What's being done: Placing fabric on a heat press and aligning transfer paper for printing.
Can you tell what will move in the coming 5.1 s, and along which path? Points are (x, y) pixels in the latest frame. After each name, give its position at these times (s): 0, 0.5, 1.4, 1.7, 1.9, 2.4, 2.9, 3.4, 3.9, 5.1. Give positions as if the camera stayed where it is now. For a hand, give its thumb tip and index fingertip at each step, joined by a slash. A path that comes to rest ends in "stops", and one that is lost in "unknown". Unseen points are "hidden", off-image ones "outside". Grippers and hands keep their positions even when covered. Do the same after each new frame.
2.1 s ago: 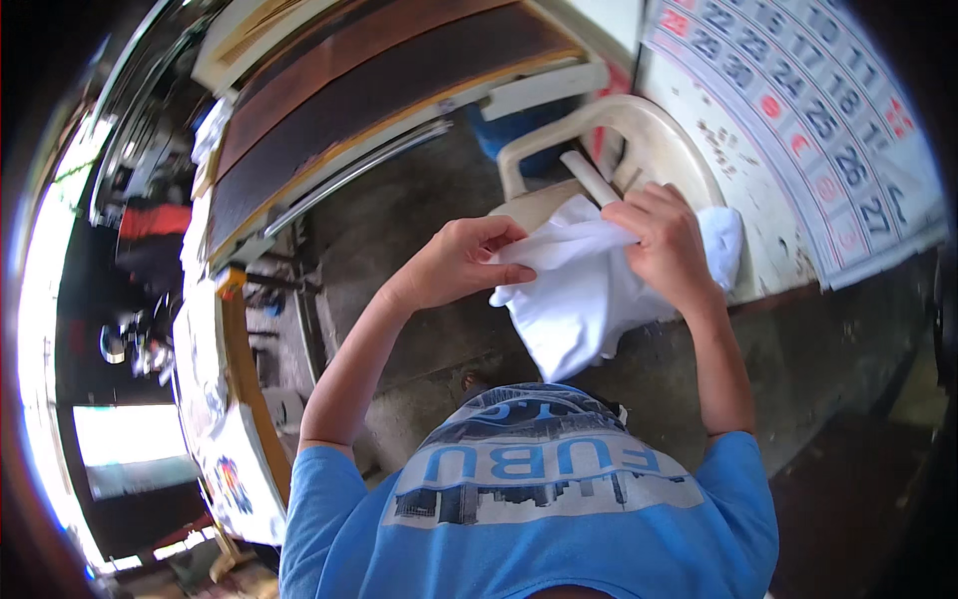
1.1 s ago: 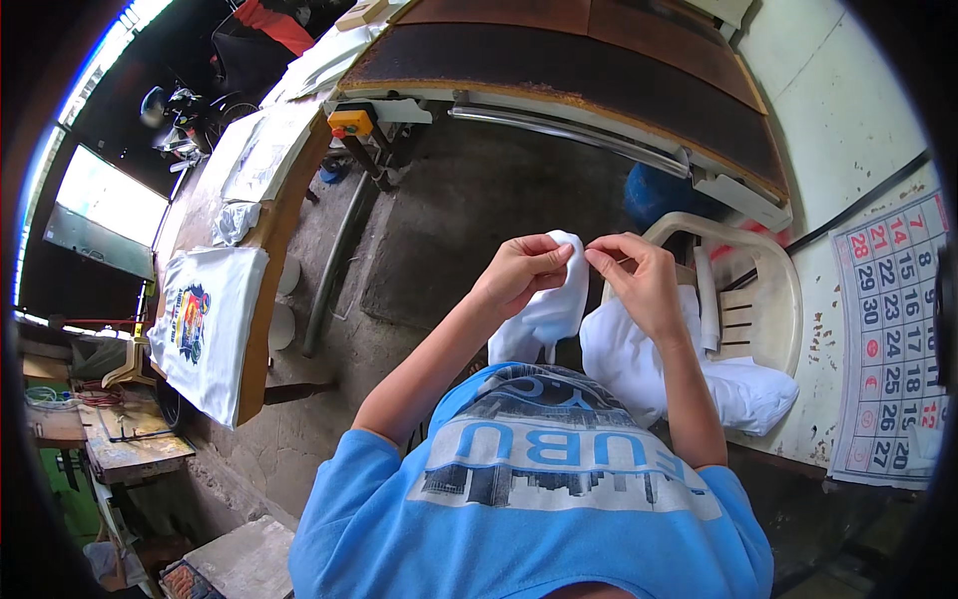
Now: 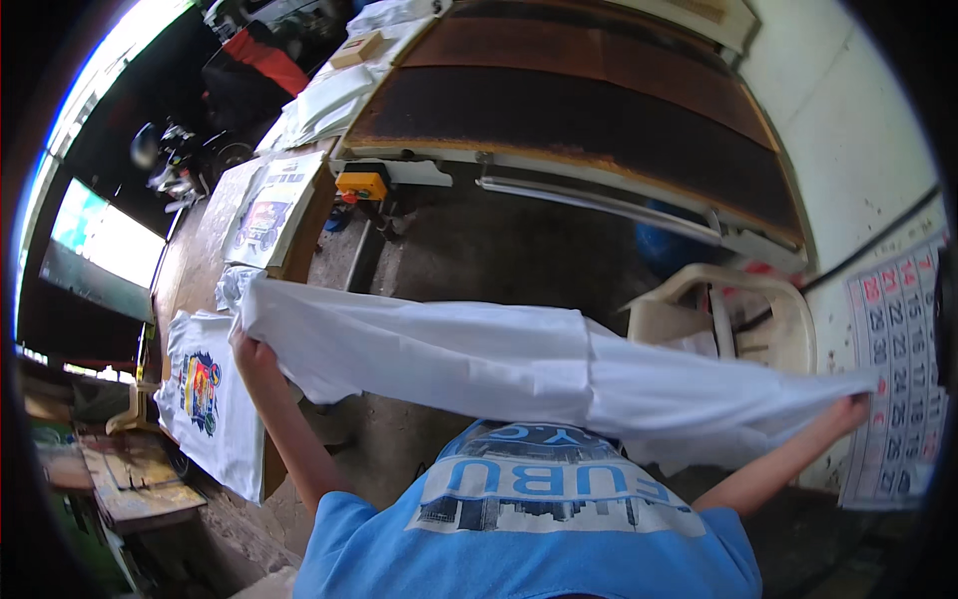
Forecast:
white shirt fabric panel: (427, 352) (480, 174) (517, 140) (505, 121) (502, 120) (468, 101) (488, 49) (535, 27) outside (515, 74)
white shirt fabric panel: (704, 397) (760, 241) (735, 187) stops
left hand: (258, 304)/(266, 291) (376, 111)/(397, 101) (414, 106)/(409, 105) (432, 137)/(422, 133) (421, 135)/(417, 138) (352, 81)/(378, 81) (314, 43)/(322, 38) outside outside (402, 97)/(412, 86)
right hand: (849, 372)/(855, 359) (725, 83)/(742, 73) (593, 119)/(578, 120) (583, 146)/(581, 158) (552, 161)/(557, 184) (618, 90)/(612, 91) outside outside outside (623, 117)/(629, 124)

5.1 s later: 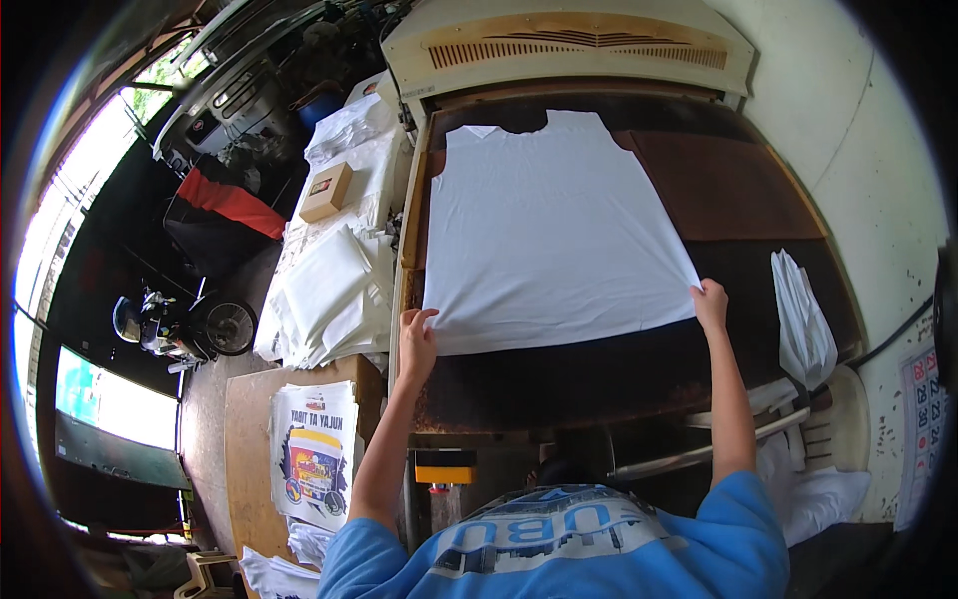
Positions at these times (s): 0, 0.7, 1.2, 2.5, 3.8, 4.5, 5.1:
white shirt fabric panel: (802, 322) (802, 322) (796, 335) (830, 261) (740, 102) (730, 199) (755, 219)
left hand: (426, 330)/(434, 312) (514, 420)/(522, 412) (771, 367)/(772, 378) (796, 159)/(791, 150) (659, 15)/(652, 10) (664, 215)/(657, 219) (714, 287)/(711, 281)
right hand: (695, 287)/(701, 293) (759, 347)/(762, 344) (791, 395)/(796, 392) unknown

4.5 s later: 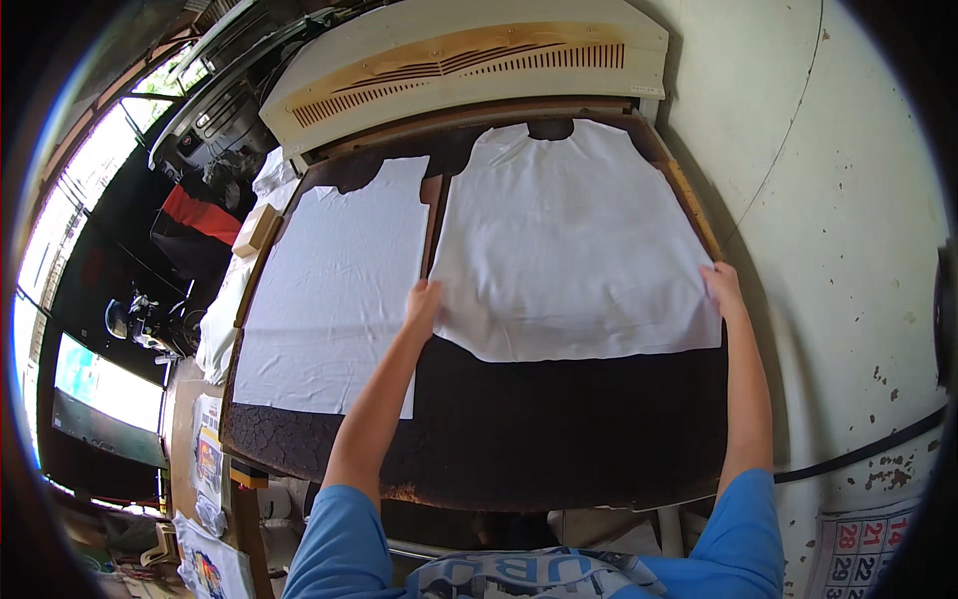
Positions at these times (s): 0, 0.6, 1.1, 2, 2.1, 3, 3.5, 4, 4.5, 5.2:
white shirt fabric panel: (569, 247) (565, 282) (556, 277) (542, 269) stops
printed transfer paper sheet: (208, 449) (208, 449) (208, 449) (208, 449) (208, 449) (203, 452) (166, 458) (160, 371) (299, 264) (334, 268)
left hand: (438, 281)/(441, 284) (440, 381)/(443, 372) (420, 411)/(419, 398) (223, 529)/(218, 524) (224, 526)/(218, 521) (226, 501)/(226, 499) (160, 463)/(160, 460) (125, 413)/(127, 410) (248, 322)/(253, 313) (283, 321)/(288, 314)
right hand: (702, 266)/(703, 271) (731, 341)/(743, 353) (737, 357)/(743, 345) (309, 405)/(307, 397) (307, 400)/(304, 392) (237, 387)/(236, 385) (210, 457)/(221, 462) (175, 387)/(181, 369) (325, 281)/(339, 266) (386, 295)/(395, 287)

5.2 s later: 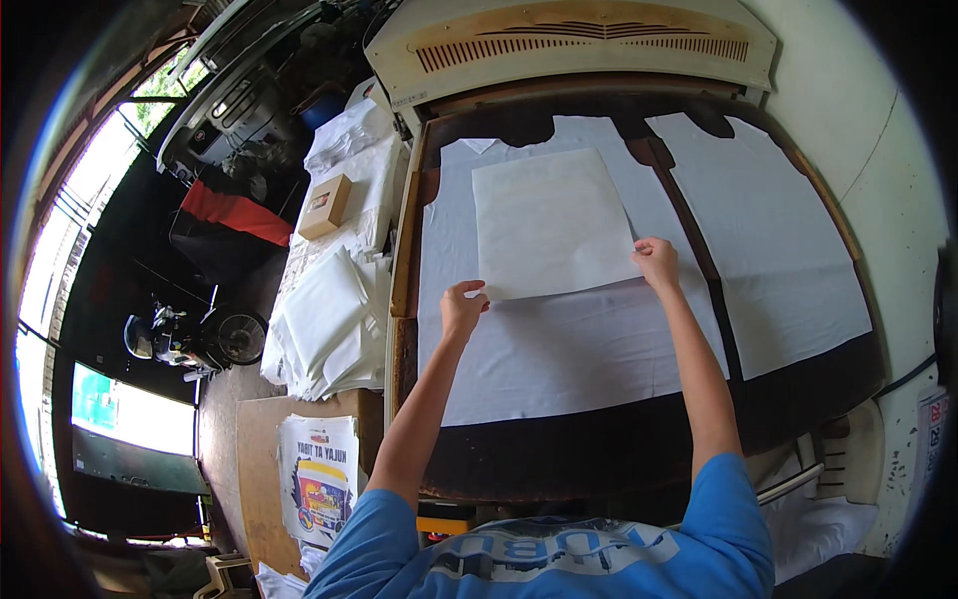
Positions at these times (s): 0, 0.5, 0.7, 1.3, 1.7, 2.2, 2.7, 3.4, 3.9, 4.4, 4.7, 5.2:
printed transfer paper sheet: (320, 479) (320, 479) (320, 479) (324, 483) (328, 477) (265, 459) outside (797, 379) (796, 231) (778, 231) (775, 215) (769, 205)
left hand: (482, 295)/(482, 285) (483, 297)/(485, 287) (471, 305)/(470, 294) (369, 519)/(357, 509) (362, 514)/(358, 506) (256, 483)/(253, 482) outside (766, 372)/(752, 326) (755, 264)/(749, 243) (739, 268)/(728, 248) (738, 253)/(731, 240) (724, 239)/(721, 227)
right hand: (633, 255)/(638, 246) (636, 256)/(640, 248) (635, 254)/(638, 244) (699, 358)/(695, 351) (589, 453)/(587, 441) (541, 520)/(541, 508) (662, 557)/(598, 557) (838, 369)/(839, 359) (846, 270)/(844, 264) (827, 269)/(823, 265) (819, 250)/(816, 246) (816, 241)/(813, 232)

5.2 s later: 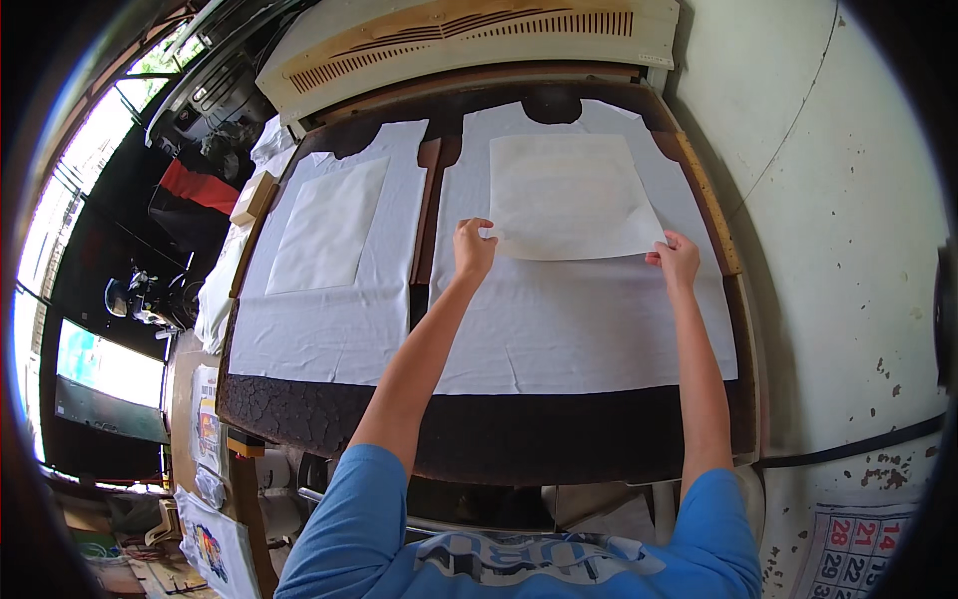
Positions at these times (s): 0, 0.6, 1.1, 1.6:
left hand: (491, 240)/(488, 227) (488, 243)/(491, 235) (503, 262)/(494, 249) (505, 262)/(494, 245)
right hand: (659, 244)/(664, 233) (658, 247)/(661, 236) (667, 266)/(661, 251) (670, 267)/(662, 248)

